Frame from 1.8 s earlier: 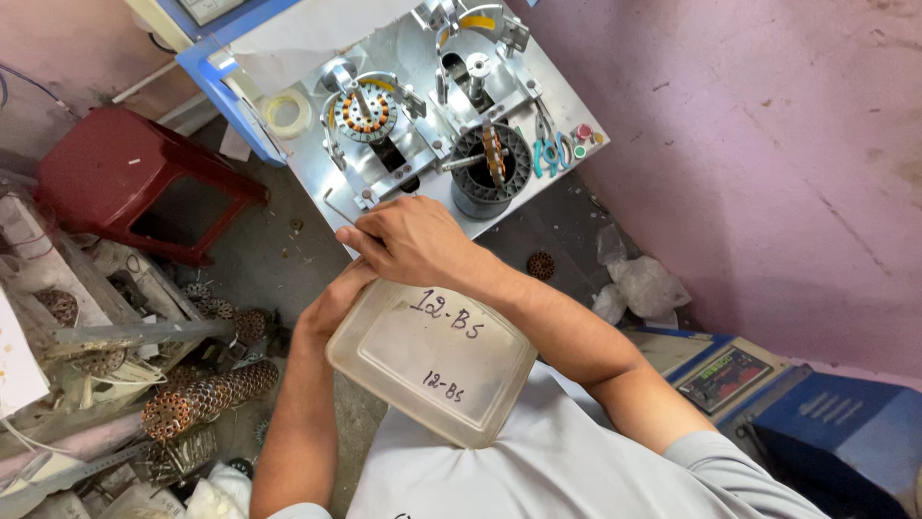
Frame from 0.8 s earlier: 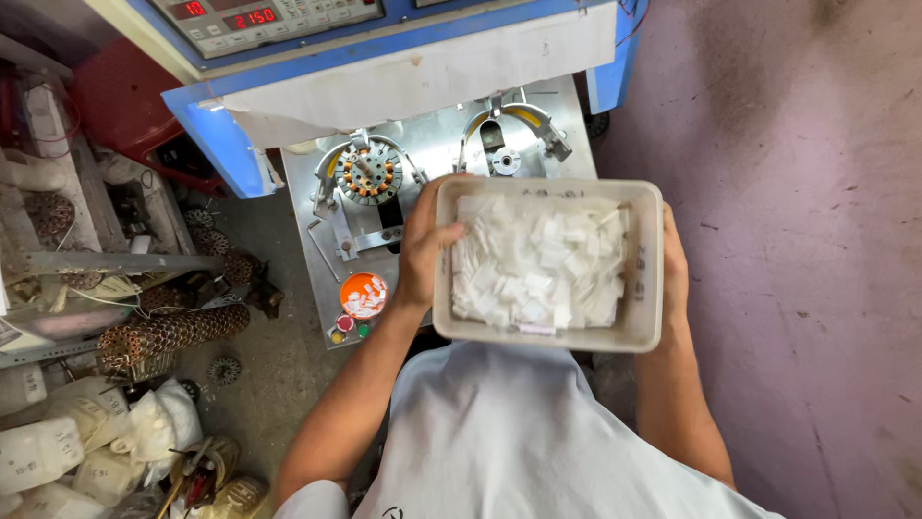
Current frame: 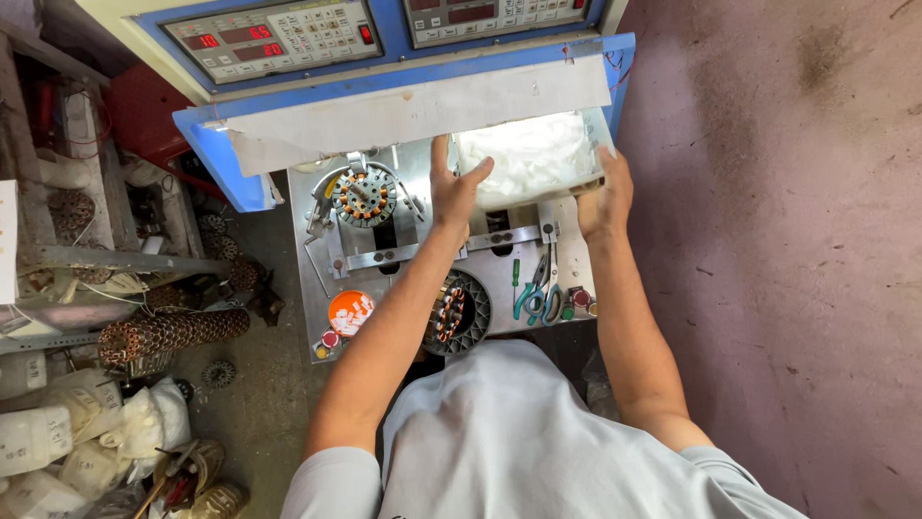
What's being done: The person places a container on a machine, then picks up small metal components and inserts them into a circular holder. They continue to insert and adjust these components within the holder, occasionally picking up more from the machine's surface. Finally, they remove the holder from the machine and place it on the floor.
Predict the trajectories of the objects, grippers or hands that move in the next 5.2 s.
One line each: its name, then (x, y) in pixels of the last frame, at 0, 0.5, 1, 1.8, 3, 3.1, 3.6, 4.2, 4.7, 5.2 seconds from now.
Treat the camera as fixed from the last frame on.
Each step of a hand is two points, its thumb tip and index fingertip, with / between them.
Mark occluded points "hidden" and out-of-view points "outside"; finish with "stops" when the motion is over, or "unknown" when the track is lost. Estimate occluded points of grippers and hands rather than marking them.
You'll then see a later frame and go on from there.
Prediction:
small bunch of white paper pieces: hidden hidden hidden (511, 178) hidden hidden (427, 309) hidden hidden hidden
white insulating paper piece: hidden hidden hidden hidden (403, 280) (396, 280) (390, 282) (416, 276) (420, 274) (431, 278)
left hand: (492, 165)/(450, 124) (505, 196)/(456, 163) (469, 264)/(456, 226) (423, 261)/(415, 225) (389, 278)/(394, 274) (382, 279)/(383, 272) (381, 279)/(390, 268) (377, 226)/(340, 183) (384, 226)/(353, 191) (384, 219)/(351, 188)
right hand: (607, 154)/(596, 141) (550, 151)/(564, 138) (536, 149)/(541, 146) (517, 174)/(515, 150) (405, 287)/(415, 282) (403, 288)/(412, 286) (395, 295)/(403, 286) (423, 276)/(428, 274) (425, 273)/(431, 268) (437, 276)/(444, 274)

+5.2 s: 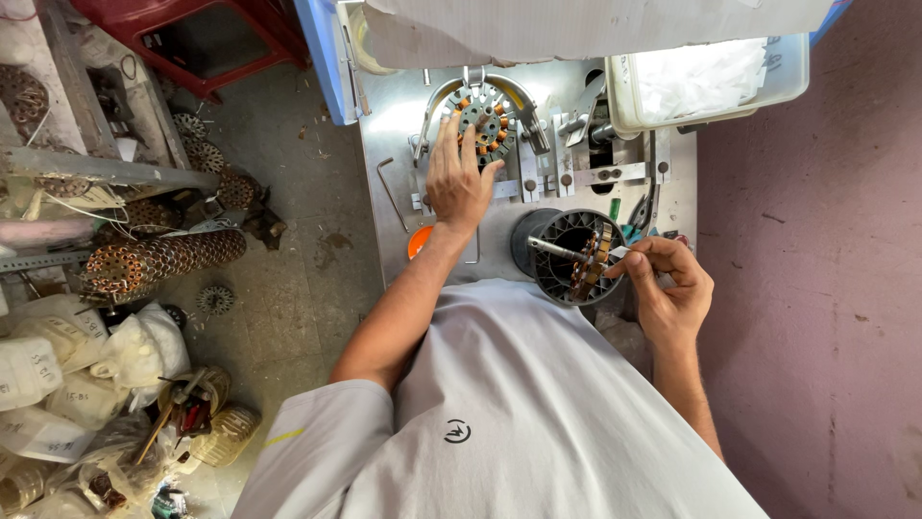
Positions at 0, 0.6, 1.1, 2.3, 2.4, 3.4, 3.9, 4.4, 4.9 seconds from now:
copper-wound stator on a metal shaft: (591, 259) (591, 259) (591, 259) (625, 287) (625, 287) (618, 278) (627, 279) (630, 278) (636, 270)
white insulating paper piece: (618, 252) (623, 261) (646, 289) (657, 282) (656, 283) (630, 285) (633, 284) hidden hidden
left hand: (504, 165)/(471, 127) (514, 152)/(490, 116) (640, 294)/(648, 281) (633, 332)/(656, 248) (633, 330)/(655, 250) (614, 282)/(617, 275) (617, 284)/(623, 276) (617, 286)/(618, 278) (654, 344)/(662, 329)
right hand: (631, 252)/(633, 248) (635, 263)/(636, 260) (645, 293)/(656, 288) (659, 289)/(666, 281) (658, 290)/(665, 284) (632, 290)/(639, 285) (632, 290)/(640, 281) (634, 292)/(642, 286) (708, 317)/(650, 299)

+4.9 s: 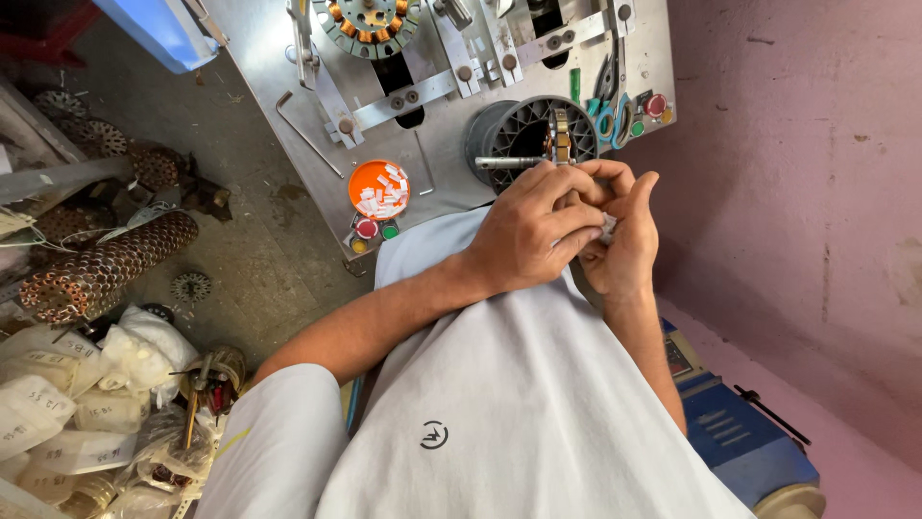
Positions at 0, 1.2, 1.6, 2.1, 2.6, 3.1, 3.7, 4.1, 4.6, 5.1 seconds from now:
copper-wound stator on a metal shaft: (559, 144) (559, 144) (559, 165) (562, 160) (568, 152) (563, 153) (567, 156) stops
small bunch of white paper pieces: (606, 228) hidden (624, 190) hidden hidden hidden hidden hidden hidden hidden
white insulating paper piece: hidden (571, 209) (585, 152) (571, 160) (569, 167) (572, 160) (571, 167) hidden hidden hidden
left hand: (595, 233)/(597, 215) (557, 218)/(564, 210) (572, 222)/(563, 105) (562, 216)/(575, 124) (560, 178)/(554, 151) (549, 160)/(554, 152) (550, 162)/(553, 155) (554, 169)/(554, 160) (559, 188)/(554, 170) (563, 211)/(557, 172)
right hand: (655, 178)/(588, 176) (570, 209)/(582, 202) (588, 160)/(595, 140) (578, 168)/(582, 157) (577, 167)/(585, 161) (577, 164)/(584, 157) (571, 171)/(578, 162) (577, 170)/(586, 167) (579, 184)/(587, 178) (559, 193)/(578, 177)

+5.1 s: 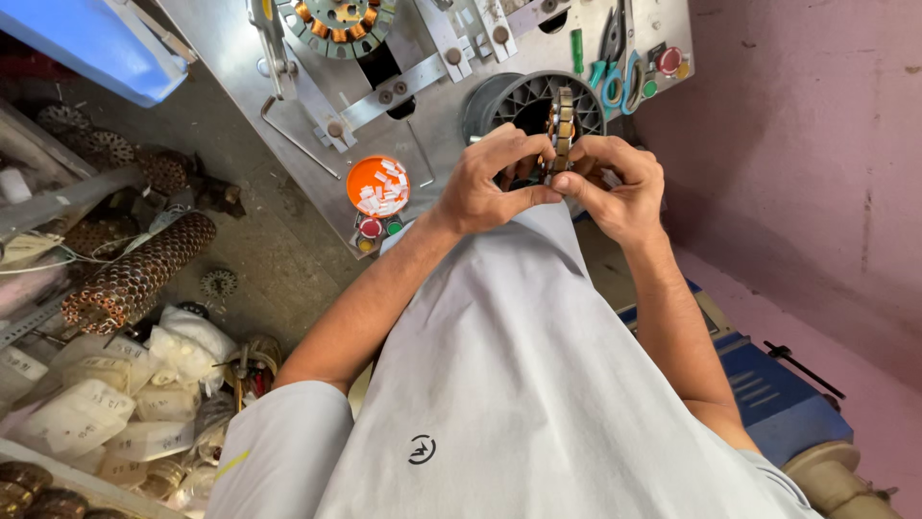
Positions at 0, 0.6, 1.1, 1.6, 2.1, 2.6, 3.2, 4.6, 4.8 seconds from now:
small bunch of white paper pieces: hidden (602, 215) (597, 222) (613, 218) (620, 213) (621, 205) (639, 149) hidden hidden
white insulating paper piece: hidden hidden (592, 207) (569, 177) (576, 181) (580, 189) (590, 121) (573, 135) (573, 136)
left hand: (558, 197)/(547, 156) (592, 223)/(600, 206) (595, 209)/(588, 202) (560, 179)/(555, 164) (576, 185)/(574, 174) (576, 199)/(578, 186) (587, 195)/(576, 75) (557, 149)/(560, 127) (550, 142)/(557, 128)
right hand: (554, 176)/(574, 155) (665, 168)/(581, 150) (624, 179)/(579, 187) (635, 194)/(617, 192) (581, 187)/(588, 180) (575, 195)/(587, 190) (591, 137)/(604, 115) (576, 139)/(585, 127) (571, 140)/(582, 128)

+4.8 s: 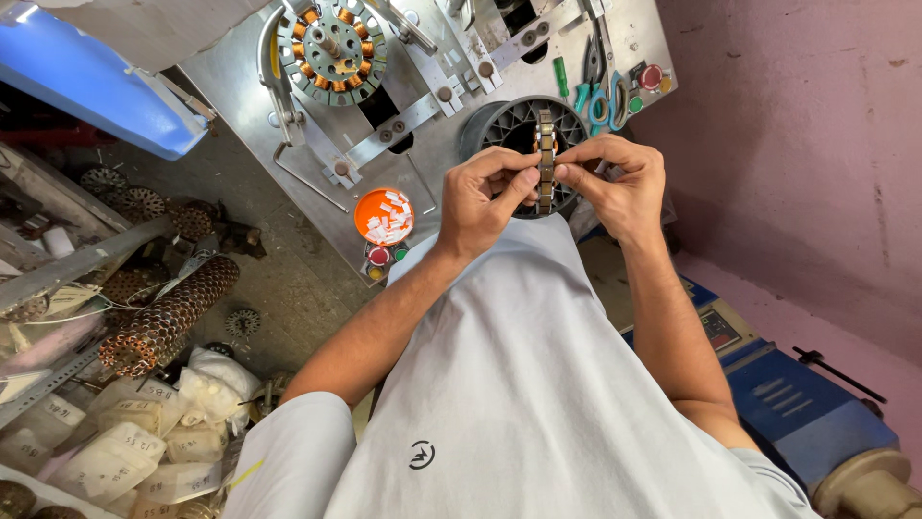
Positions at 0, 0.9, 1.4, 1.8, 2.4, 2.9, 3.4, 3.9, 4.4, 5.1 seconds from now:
white insulating paper piece: hidden hidden hidden (573, 198) (577, 206) (561, 222) (573, 191) (561, 180) (571, 187) (581, 189)
left hand: (533, 173)/(539, 160) (553, 198)/(541, 170) (585, 223)/(588, 192) (568, 208)/(570, 190) (571, 213)/(571, 200) (547, 230)/(554, 226) (403, 135)/(348, 117) (402, 112)/(337, 84) (398, 96)/(333, 71) (393, 80)/(324, 55)
right hand: (555, 170)/(563, 158) (572, 169)/(570, 166) (612, 178)/(580, 142) (610, 212)/(584, 170) (583, 204)/(593, 199) (560, 226)/(567, 214) (577, 195)/(581, 184) (566, 185)/(572, 171) (575, 189)/(582, 178) (583, 193)/(591, 181)

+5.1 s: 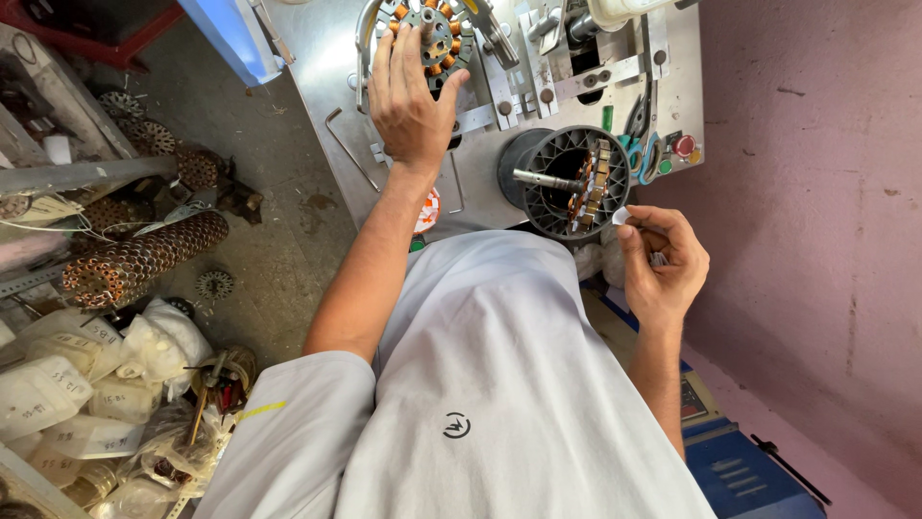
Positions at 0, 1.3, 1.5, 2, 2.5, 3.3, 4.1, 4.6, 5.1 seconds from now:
copper-wound stator on a metal shaft: (589, 186) (606, 198) (599, 187) (598, 190) (599, 189) (612, 172) (612, 172) (604, 193) (595, 193)
small bunch of white paper pieces: (657, 258) (650, 217) (657, 223) hidden hidden hidden hidden hidden hidden
white insulating paper piece: (621, 216) (613, 189) (610, 194) (605, 193) hidden hidden hidden hidden hidden
white insulating paper piece: hidden hidden hidden hidden hidden (631, 221) (615, 228) (616, 197) (600, 189)
left hand: (466, 73)/(415, 30) (602, 237)/(626, 154) (592, 212)/(587, 175) (590, 211)/(591, 189) (583, 193)/(588, 185) (626, 220)/(622, 213) (603, 234)/(609, 229) (599, 234)/(606, 163) (584, 246)/(610, 159)
right hand: (622, 221)/(632, 212) (621, 192)/(625, 187) (613, 206)/(626, 182) (604, 198)/(613, 191) (606, 200)/(613, 192) (655, 231)/(637, 198) (612, 234)/(623, 232) (616, 207)/(629, 194) (608, 194)/(611, 187)

